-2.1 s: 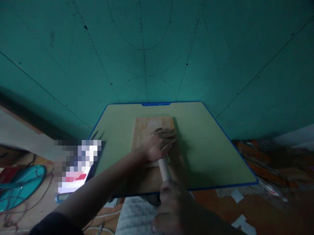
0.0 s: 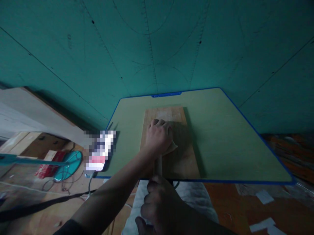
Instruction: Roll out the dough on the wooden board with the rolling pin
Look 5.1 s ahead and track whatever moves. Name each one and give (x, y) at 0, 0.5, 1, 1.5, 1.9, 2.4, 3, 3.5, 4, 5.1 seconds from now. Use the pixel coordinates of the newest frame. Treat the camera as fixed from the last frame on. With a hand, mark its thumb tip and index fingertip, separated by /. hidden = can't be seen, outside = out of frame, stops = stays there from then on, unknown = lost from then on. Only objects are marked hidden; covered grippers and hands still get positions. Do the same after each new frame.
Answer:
wooden rolling pin: (158, 163) (167, 163) (170, 160) (175, 151) (175, 144) (174, 138) (172, 137) (173, 131) (172, 137) (173, 129)
piece of pale dough: (170, 142) (167, 142) (173, 144) (165, 145) (165, 147) (163, 148) (164, 145) (162, 143) (164, 145) (162, 143)
left hand: (170, 128)/(171, 131) (180, 132)/(177, 129) (175, 135)/(172, 136) (163, 138)/(160, 137) (161, 131)/(159, 131) (161, 124)/(160, 125) (156, 128)/(154, 130) (159, 123)/(156, 127) (157, 132)/(156, 133) (159, 122)/(156, 119)
right hand: (136, 221)/(145, 218) (157, 201)/(159, 213) (175, 185)/(167, 171) (189, 152)/(187, 154) (188, 136)/(190, 143) (185, 125)/(189, 131) (184, 134)/(189, 135) (184, 123)/(188, 127) (184, 138)/(191, 137) (186, 120)/(190, 122)

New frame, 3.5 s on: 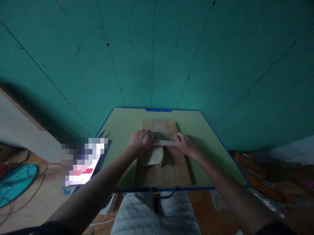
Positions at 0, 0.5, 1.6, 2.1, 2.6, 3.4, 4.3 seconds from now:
wooden rolling pin: (164, 143) (164, 149) (164, 141) (164, 144) (165, 158) (162, 163) (163, 174)
left hand: (153, 135)/(148, 139) (151, 143)/(149, 144) (153, 134)/(149, 131) (154, 138)/(152, 132) (153, 168)/(153, 153) (149, 155)/(151, 145) (150, 176)/(146, 158)
right hand: (175, 137)/(177, 141) (175, 150)/(180, 150) (176, 134)/(179, 136) (178, 140)/(180, 142) (183, 158)/(184, 161) (184, 157)/(182, 157) (183, 167)/(184, 168)

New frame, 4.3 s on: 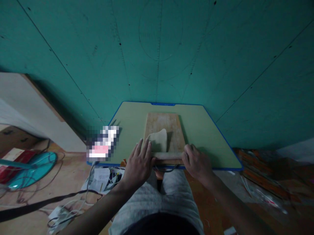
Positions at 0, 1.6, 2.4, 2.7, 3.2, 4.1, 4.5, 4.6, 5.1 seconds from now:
wooden rolling pin: (166, 156) (170, 148) (169, 140) (170, 136) (171, 143) (169, 137) (168, 135) (168, 137) (168, 140)
left hand: (154, 157)/(151, 143) (163, 139)/(163, 131) (167, 124)/(162, 124) (168, 119)/(162, 120) (170, 136)/(168, 132) (166, 123)/(163, 123) (165, 122)/(162, 124) (165, 122)/(162, 123) (163, 132)/(160, 129)
right hand: (184, 151)/(185, 153) (180, 141)/(181, 145) (177, 129)/(180, 135) (178, 122)/(180, 129) (177, 137)/(179, 142) (175, 127)/(177, 133) (172, 128)/(176, 133) (171, 130)/(175, 135) (169, 138)/(175, 140)

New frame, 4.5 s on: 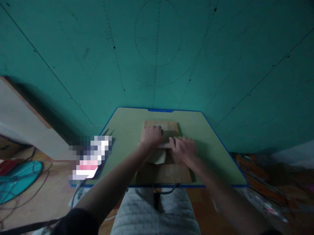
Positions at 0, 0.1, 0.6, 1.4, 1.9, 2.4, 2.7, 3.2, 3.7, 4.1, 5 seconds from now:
wooden rolling pin: (166, 146) (166, 147) (166, 152) (164, 143) (163, 152) (153, 154) (156, 154) (155, 145) (157, 142) (156, 139) (155, 143)
piece of pale dough: (158, 155) (158, 156) (158, 159) (156, 153) (158, 146) (154, 150) (154, 152) (155, 148) stops
left hand: (163, 131)/(160, 132) (163, 132)/(160, 132) (161, 142)/(158, 139) (159, 131)/(154, 130) (158, 148)/(157, 144) (140, 151)/(137, 153) (143, 148)/(140, 151) (143, 142)/(141, 144) (145, 131)/(141, 137) (144, 125)/(141, 130) (146, 141)/(144, 142)
right hand: (171, 137)/(175, 143) (170, 141)/(174, 145) (167, 150)/(174, 150) (170, 138)/(171, 140) (167, 150)/(171, 150) (164, 149)/(167, 150) (167, 147)/(169, 149) (168, 139)/(168, 143) (167, 131)/(169, 136) (166, 126)/(168, 131) (162, 141)/(166, 141)

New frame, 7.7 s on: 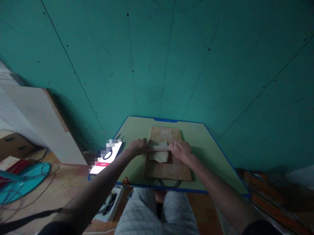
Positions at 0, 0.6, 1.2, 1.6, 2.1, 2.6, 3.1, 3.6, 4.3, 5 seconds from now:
wooden rolling pin: (158, 148) (159, 153) (159, 155) (159, 157) (159, 160) (159, 166) (160, 162) (160, 156) (161, 155) (162, 150)
right hand: (171, 144)/(172, 148) (171, 151)/(172, 153) (172, 157)/(171, 155) (173, 151)/(172, 155) (173, 154)/(172, 151) (173, 163)/(172, 158) (174, 155)/(174, 159) (173, 146)/(174, 153) (171, 149)/(172, 153) (170, 141)/(170, 146)

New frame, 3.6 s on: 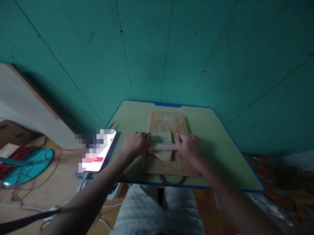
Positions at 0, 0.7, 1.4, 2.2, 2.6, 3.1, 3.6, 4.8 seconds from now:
wooden rolling pin: (161, 147) (163, 145) (164, 140) (164, 136) (164, 130) (163, 133) (164, 142) (118, 145)
piece of pale dough: (161, 144) (162, 146) (162, 145) (161, 142) (161, 139) (162, 140) (162, 136) (162, 142)
wooden cutting board: (170, 143) (170, 143) (170, 143) (169, 140) (169, 136) (169, 137) (169, 139) (169, 139)
left hand: (149, 135)/(144, 143) (150, 136)/(148, 138) (153, 130)/(149, 134) (155, 128)/(152, 129) (156, 120)/(152, 121) (156, 123)/(152, 121) (155, 146)/(152, 143) (128, 153)/(130, 152)
right hand: (177, 135)/(178, 143) (175, 139)/(175, 143) (173, 130)/(173, 135) (173, 127)/(174, 132) (172, 119)/(172, 124) (172, 126)/(171, 122) (174, 146)/(170, 137) (167, 114)/(165, 117)

